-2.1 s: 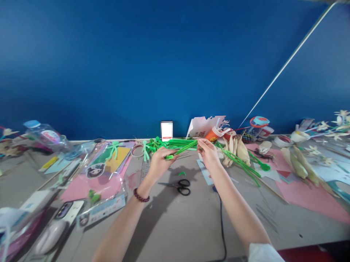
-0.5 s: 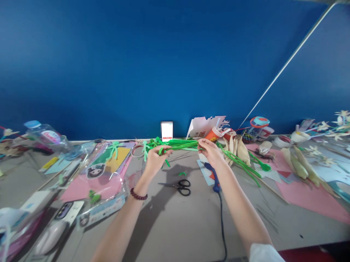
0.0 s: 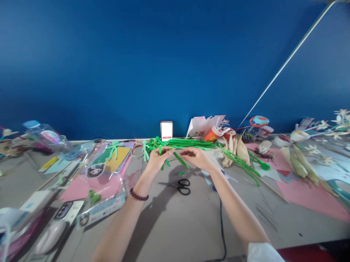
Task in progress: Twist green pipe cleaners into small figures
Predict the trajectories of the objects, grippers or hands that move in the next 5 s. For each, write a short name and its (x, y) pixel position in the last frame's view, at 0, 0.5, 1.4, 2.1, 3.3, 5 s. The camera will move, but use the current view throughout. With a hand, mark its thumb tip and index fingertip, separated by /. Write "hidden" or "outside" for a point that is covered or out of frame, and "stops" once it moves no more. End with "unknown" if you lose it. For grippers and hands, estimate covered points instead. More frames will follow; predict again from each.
left hand: (175, 150)/(173, 152) (176, 151)/(175, 152) (172, 149)/(169, 151) (173, 148)/(170, 151) (166, 145)/(164, 148) unknown
right hand: (181, 156)/(179, 154) (179, 156)/(179, 157) (201, 144)/(199, 139) (178, 158)/(179, 163) (176, 160)/(177, 166) (178, 156)/(174, 164)

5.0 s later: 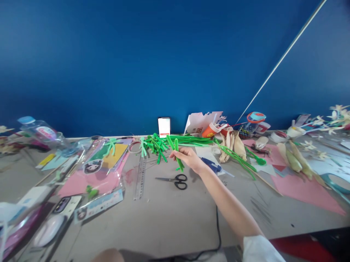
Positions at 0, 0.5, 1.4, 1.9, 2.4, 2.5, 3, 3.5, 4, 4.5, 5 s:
small bunch of green pipe cleaners: (177, 153) (176, 151) (174, 151) (170, 150) (173, 150) (173, 150) (174, 149) (172, 148) (171, 147) (169, 145) (170, 148)
right hand: (174, 151)/(171, 159) (174, 151)/(171, 157) (172, 153)/(169, 160) (176, 148)/(173, 148) (182, 144)/(182, 143) (184, 142)/(183, 143) (188, 140)/(186, 141) (181, 146)/(177, 146) (178, 149)/(172, 148) (177, 149)/(172, 149) (175, 150)/(169, 147)

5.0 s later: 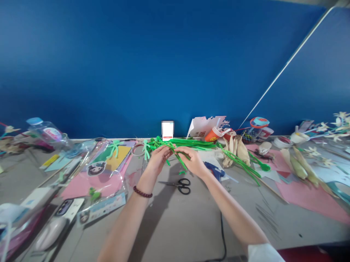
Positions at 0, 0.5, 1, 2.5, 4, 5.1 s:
small bunch of green pipe cleaners: (175, 151) (175, 152) (168, 154) (168, 153) (169, 151) (176, 149)
left hand: (171, 148)/(169, 149) (167, 142)/(169, 145) (158, 139)/(160, 138) (161, 141)/(167, 139) (165, 143)/(165, 151) (155, 145)/(145, 135)
right hand: (180, 154)/(174, 151) (175, 159)/(174, 147) (173, 162)/(172, 169) (171, 164)/(170, 167) (176, 156)/(175, 162) (179, 153)/(181, 155)

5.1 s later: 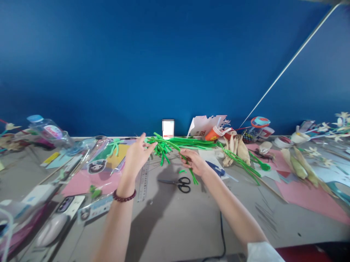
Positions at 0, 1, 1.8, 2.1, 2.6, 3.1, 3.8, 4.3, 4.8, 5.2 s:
small bunch of green pipe cleaners: (176, 148) (177, 154) (177, 153) (176, 154) (180, 150) (182, 150) (175, 157) (178, 149) stops
left hand: (156, 144)/(146, 134) (175, 155)/(177, 156) (176, 154)/(175, 157) (176, 154)/(174, 158) (178, 152)/(178, 150) (178, 153)/(181, 152) (175, 159)/(174, 162) (173, 149)/(172, 148) (179, 147)/(175, 155) (178, 148)/(177, 155)
right hand: (180, 152)/(181, 154) (178, 155)/(178, 157) (181, 155)/(178, 156) (180, 157)/(176, 158) (185, 152)/(184, 153) (185, 152)/(185, 154) (181, 158)/(176, 160) (182, 154)/(180, 153) (180, 155)/(180, 149) (182, 154)/(176, 149)

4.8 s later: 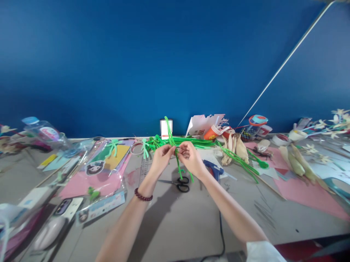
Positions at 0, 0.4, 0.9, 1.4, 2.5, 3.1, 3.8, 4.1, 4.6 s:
left hand: (177, 147)/(174, 154) (176, 147)/(176, 155) (181, 152)/(181, 154) (176, 149)/(173, 143) (177, 159)/(183, 150) (177, 153)/(180, 152) (174, 147)/(170, 145) (175, 148)/(171, 146) (178, 149)/(175, 154)
right hand: (179, 154)/(178, 149) (180, 154)/(174, 149) (182, 153)/(178, 152) (180, 157)/(174, 156) (182, 157)/(178, 155) (183, 153)/(180, 154) (185, 149)/(182, 147) (186, 150)/(180, 149) (182, 151)/(178, 150)

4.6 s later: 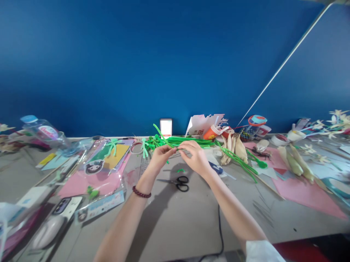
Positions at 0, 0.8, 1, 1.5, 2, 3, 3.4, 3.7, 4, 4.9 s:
left hand: (177, 149)/(174, 154) (178, 151)/(175, 155) (180, 152)/(177, 156) (179, 151)/(178, 154) (175, 151)/(181, 145) (178, 155)/(180, 154) (175, 156)/(175, 157) (173, 154)/(175, 157) (175, 154)/(178, 157) (174, 152)/(174, 154)
right hand: (181, 151)/(177, 149) (182, 152)/(179, 156) (183, 153)/(183, 157) (181, 152)/(181, 155) (182, 151)/(183, 156) (180, 153)/(180, 157) (178, 155)/(177, 157) (179, 155)/(178, 158) (182, 156)/(180, 157) (179, 156)/(177, 155)

